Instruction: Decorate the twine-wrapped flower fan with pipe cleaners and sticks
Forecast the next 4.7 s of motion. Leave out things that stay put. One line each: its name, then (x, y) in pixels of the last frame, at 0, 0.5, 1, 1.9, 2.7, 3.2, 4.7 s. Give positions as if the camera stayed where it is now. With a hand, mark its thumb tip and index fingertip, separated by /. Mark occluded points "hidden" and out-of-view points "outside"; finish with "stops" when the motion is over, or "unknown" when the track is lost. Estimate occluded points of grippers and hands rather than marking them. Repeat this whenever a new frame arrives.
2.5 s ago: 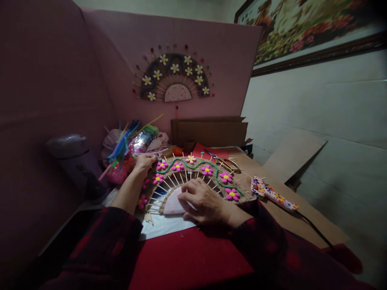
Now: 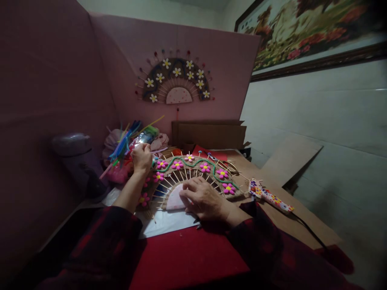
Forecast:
left hand: (151, 145)/(152, 149) (191, 177)/(195, 180) (193, 184)/(198, 184) (205, 198)/(210, 197) (199, 189)/(202, 180) (201, 181)/(197, 174) (196, 182)/(189, 173)
right hand: (186, 210)/(184, 199) (192, 202)/(187, 193) (197, 184)/(194, 187) (222, 164)/(220, 170) (205, 177)/(204, 181) (204, 177)/(203, 180) (199, 183)/(198, 185)

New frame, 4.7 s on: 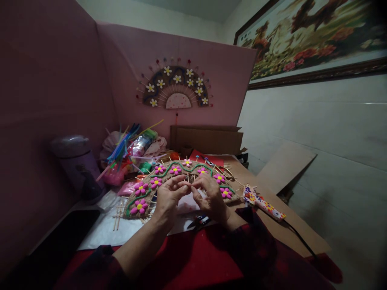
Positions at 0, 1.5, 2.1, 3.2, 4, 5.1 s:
left hand: (191, 187)/(185, 177) (190, 180)/(193, 182) (197, 186)/(197, 187) (194, 185)/(195, 190) (194, 188)/(195, 185) (194, 185)/(193, 185)
right hand: (194, 188)/(193, 190) (197, 191)/(193, 193) (200, 186)/(198, 187) (199, 195)/(193, 193) (199, 191)/(194, 189) (196, 187)/(191, 186)

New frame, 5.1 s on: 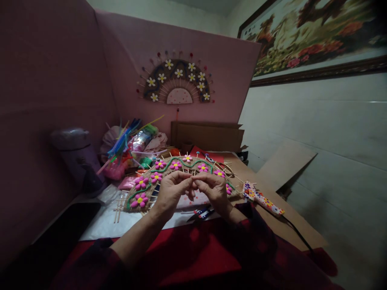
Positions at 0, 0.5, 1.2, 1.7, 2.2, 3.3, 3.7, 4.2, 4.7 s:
left hand: (194, 179)/(193, 180) (193, 180)/(192, 178) (193, 181)/(187, 173) (193, 181)/(186, 174) (192, 180)/(184, 174) (203, 192)/(200, 189) (190, 177)/(190, 181) (135, 160)/(134, 157) (125, 154)/(125, 156)
right hand: (196, 182)/(192, 181) (197, 180)/(192, 180) (194, 181)/(194, 190) (195, 181)/(194, 190) (193, 185)/(192, 187) (199, 179)/(199, 184) (196, 180)/(200, 184) (198, 178)/(197, 183) (197, 180)/(195, 183)

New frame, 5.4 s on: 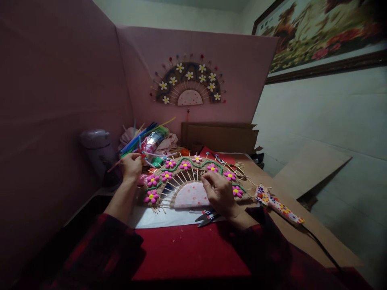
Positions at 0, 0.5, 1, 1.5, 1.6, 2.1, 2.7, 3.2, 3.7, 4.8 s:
twine-wrapped fan with pink flowers: (193, 177) (193, 177) (191, 178) (205, 163) (209, 157) (218, 147) (219, 147) (221, 146) (225, 144) (211, 157)
red pipe cleaner: (140, 151) (143, 150) (144, 150) (142, 152) (143, 150) (141, 153) (163, 157) (163, 161) (161, 157) (132, 134)
left hand: (142, 157)/(142, 156) (146, 158)/(144, 156) (149, 158)/(147, 158) (140, 151)/(142, 151) (143, 152)/(145, 151) (172, 176)/(173, 178) (164, 161)/(165, 162) (163, 163)/(161, 163) (162, 162)/(160, 163) (133, 141)/(135, 142)
right hand: (204, 179)/(203, 182) (197, 183)/(196, 181) (189, 207)/(189, 178) (204, 176)/(208, 159) (212, 168)/(218, 153) (223, 160)/(234, 147) (226, 160)/(236, 148) (229, 159)/(237, 149) (233, 157)/(240, 148) (215, 165)/(219, 155)

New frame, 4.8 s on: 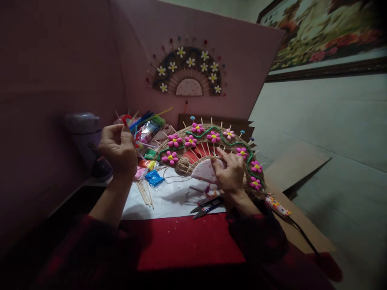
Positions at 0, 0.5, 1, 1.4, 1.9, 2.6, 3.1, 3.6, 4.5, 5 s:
twine-wrapped fan with pink flowers: (210, 150) (195, 168) stops
red pipe cleaner: (125, 120) (143, 126) (171, 140) (197, 161) (210, 165) (212, 165) (210, 167) (210, 167) (214, 167) (214, 166)
left hand: (127, 127)/(129, 129) (143, 132)/(143, 134) (169, 149)/(170, 149) (193, 161)/(191, 165) (199, 166)/(199, 173) (201, 172)/(199, 174) (196, 172)/(196, 176) (195, 171)/(196, 173) (199, 167)/(193, 176) (248, 206)/(260, 173)
right hand: (212, 158)/(217, 149) (194, 173)/(196, 164) (191, 174)/(195, 169) (197, 171)/(197, 165) (203, 163)/(203, 167) (201, 166)/(203, 167) (200, 169)/(201, 170) (200, 169)/(201, 169) (204, 165)/(206, 168) (205, 164)/(208, 167)

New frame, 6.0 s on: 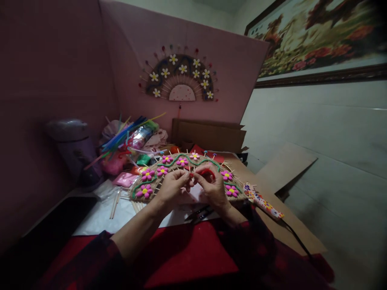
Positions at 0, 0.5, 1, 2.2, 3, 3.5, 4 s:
red pipe cleaner: (207, 173) (207, 178) (204, 183) (203, 178) (204, 180) (202, 179) (201, 179)
left hand: (194, 172)/(191, 180) (195, 177)/(193, 180) (197, 178)/(194, 182) (190, 179)/(192, 185) (198, 177)/(193, 181) (195, 175)/(191, 181) (192, 176)/(192, 180)
right hand: (195, 173)/(197, 173) (196, 175)/(198, 174) (199, 183)/(197, 179) (191, 176)/(195, 177) (197, 180)/(195, 177) stops

